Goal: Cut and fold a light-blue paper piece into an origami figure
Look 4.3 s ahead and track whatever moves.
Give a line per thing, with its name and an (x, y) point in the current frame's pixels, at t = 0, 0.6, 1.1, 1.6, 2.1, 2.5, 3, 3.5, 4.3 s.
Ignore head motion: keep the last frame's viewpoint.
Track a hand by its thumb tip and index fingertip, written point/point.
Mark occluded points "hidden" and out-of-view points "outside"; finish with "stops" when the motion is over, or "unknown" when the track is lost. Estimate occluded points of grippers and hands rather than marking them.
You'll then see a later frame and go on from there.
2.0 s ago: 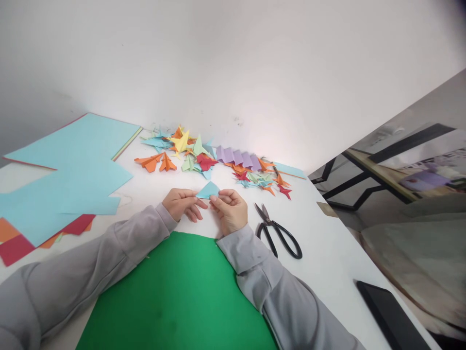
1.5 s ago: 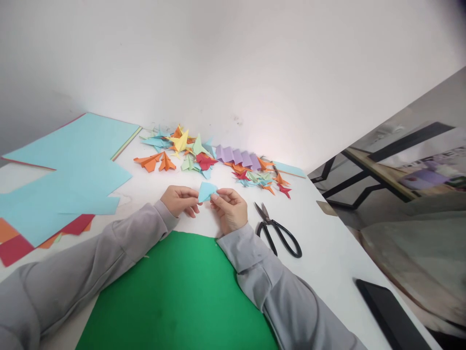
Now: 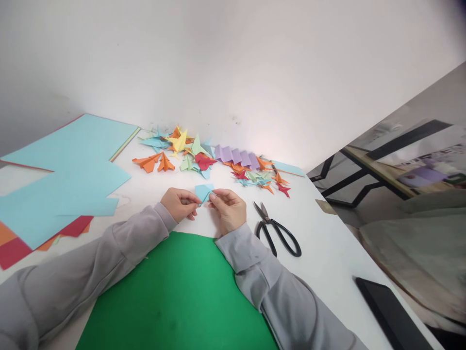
left hand: (200, 207)/(201, 204) (203, 206)/(198, 205) (207, 208)/(189, 201) (207, 210)/(191, 201) (204, 210)/(190, 202) (209, 207)/(189, 200) (208, 209)/(188, 200) (204, 213)/(189, 200) (208, 205)/(203, 207)

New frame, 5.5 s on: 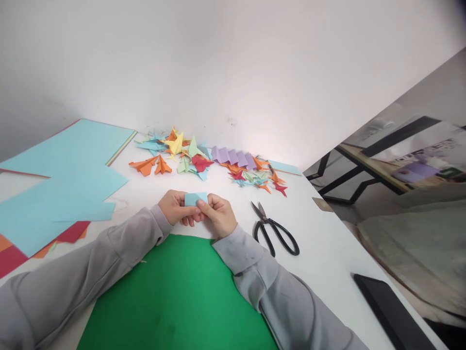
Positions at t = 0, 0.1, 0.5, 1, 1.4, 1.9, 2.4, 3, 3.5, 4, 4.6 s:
small folded light-blue paper: (194, 199) (194, 199) (195, 199) (196, 197) (193, 198) (198, 195) (202, 191) (202, 190) (201, 193) (200, 199) (201, 203)
left hand: (205, 210)/(199, 214) (205, 211)/(200, 215) (207, 210)/(201, 217) (206, 209)/(199, 203) (202, 204)/(196, 200) (205, 206)/(199, 199) (206, 203)/(199, 202) (205, 203)/(196, 205) (200, 202)/(194, 206) (193, 200)/(187, 205) (203, 201)/(190, 204)
right hand: (198, 201)/(205, 212) (199, 201)/(207, 212) (202, 197)/(208, 213) (203, 195)/(210, 212) (204, 195)/(201, 211) (204, 193)/(207, 211) (210, 191)/(210, 206) (211, 191)/(210, 205) (210, 190)/(211, 206) (196, 208)/(201, 193) (191, 213)/(197, 196)

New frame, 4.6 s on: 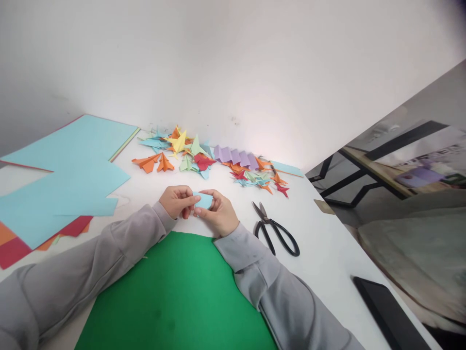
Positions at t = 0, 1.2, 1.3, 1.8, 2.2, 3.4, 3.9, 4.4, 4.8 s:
small folded light-blue paper: (204, 201) (201, 196) (201, 196) (195, 205) (196, 206) (193, 209) stops
left hand: (206, 199)/(192, 202) (205, 196)/(198, 193) (205, 199)/(198, 193) (198, 195)/(198, 194) (203, 193)/(199, 193) (201, 195)/(200, 198) stops
right hand: (194, 211)/(200, 194) (203, 198)/(209, 192) (204, 197)/(209, 192) (200, 204)/(196, 199) (203, 201)/(198, 195) (195, 205)/(197, 211) stops

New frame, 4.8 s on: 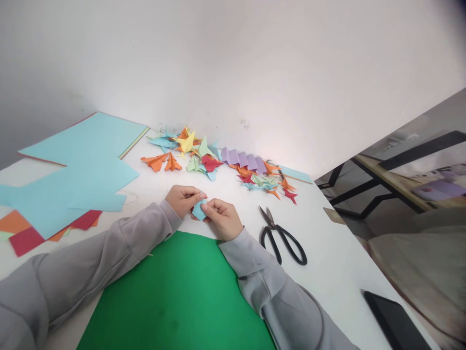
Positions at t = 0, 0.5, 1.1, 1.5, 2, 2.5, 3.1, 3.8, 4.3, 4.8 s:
left hand: (206, 195)/(207, 200) (211, 200)/(207, 201) (210, 198)/(208, 202) (211, 202)/(207, 200) (211, 202)/(206, 200) (210, 198)/(203, 203) (211, 195)/(204, 205) (214, 203)/(200, 207) (210, 194)/(199, 205) (212, 198)/(199, 204)
right hand: (202, 205)/(202, 213) (201, 206)/(202, 213) (202, 204)/(201, 214) (202, 206)/(202, 213) (203, 205)/(201, 216) (203, 205)/(200, 214) (202, 205)/(200, 214) (203, 207)/(204, 221) (200, 208)/(209, 226) (197, 212)/(204, 223)

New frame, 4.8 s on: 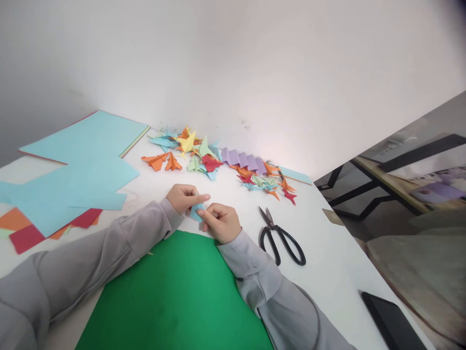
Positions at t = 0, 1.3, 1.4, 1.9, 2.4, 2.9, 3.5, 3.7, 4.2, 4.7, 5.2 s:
small folded light-blue paper: (197, 212) (199, 203) (200, 205) (197, 216) (197, 217) (200, 219) (197, 212) (197, 212) (199, 208) (207, 214) (207, 214)
left hand: (212, 197)/(199, 203) (211, 210)/(206, 206) (211, 206)/(204, 204) (213, 204)/(201, 209) (212, 204)/(201, 208) (215, 203)/(202, 208) (213, 207)/(199, 208) (212, 202)/(200, 209) (208, 187)/(205, 204) (215, 210)/(205, 217) (215, 218)/(208, 218)
right hand: (197, 211)/(203, 222) (207, 210)/(207, 220) (206, 209)/(207, 218) (198, 212)/(210, 225) (200, 211)/(209, 226) (199, 209)/(214, 225) (197, 210)/(212, 226) (196, 212)/(214, 226) (200, 206)/(210, 225) (214, 194)/(216, 220) (212, 197)/(217, 218)

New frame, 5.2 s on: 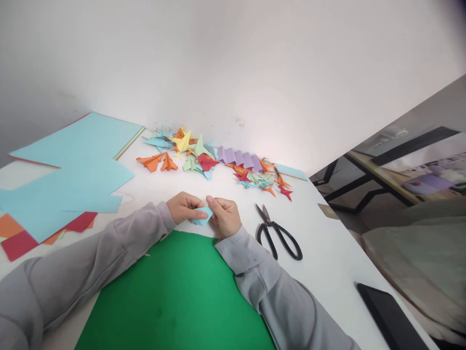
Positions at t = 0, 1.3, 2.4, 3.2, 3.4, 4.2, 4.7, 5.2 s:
small folded light-blue paper: (203, 214) (193, 207) (200, 197) (195, 201) (195, 201) (203, 202) stops
left hand: (212, 217)/(205, 217) (207, 197)/(197, 201) (209, 199)/(199, 204) (209, 199)/(202, 203) (209, 197)/(200, 203) (206, 200)/(205, 197) (205, 197)/(206, 192) (204, 197)/(205, 192)
right hand: (208, 196)/(214, 217) (197, 206)/(195, 218) (199, 204)/(198, 214) (198, 204)/(198, 219) (198, 204)/(197, 220) (205, 198)/(209, 196) stops

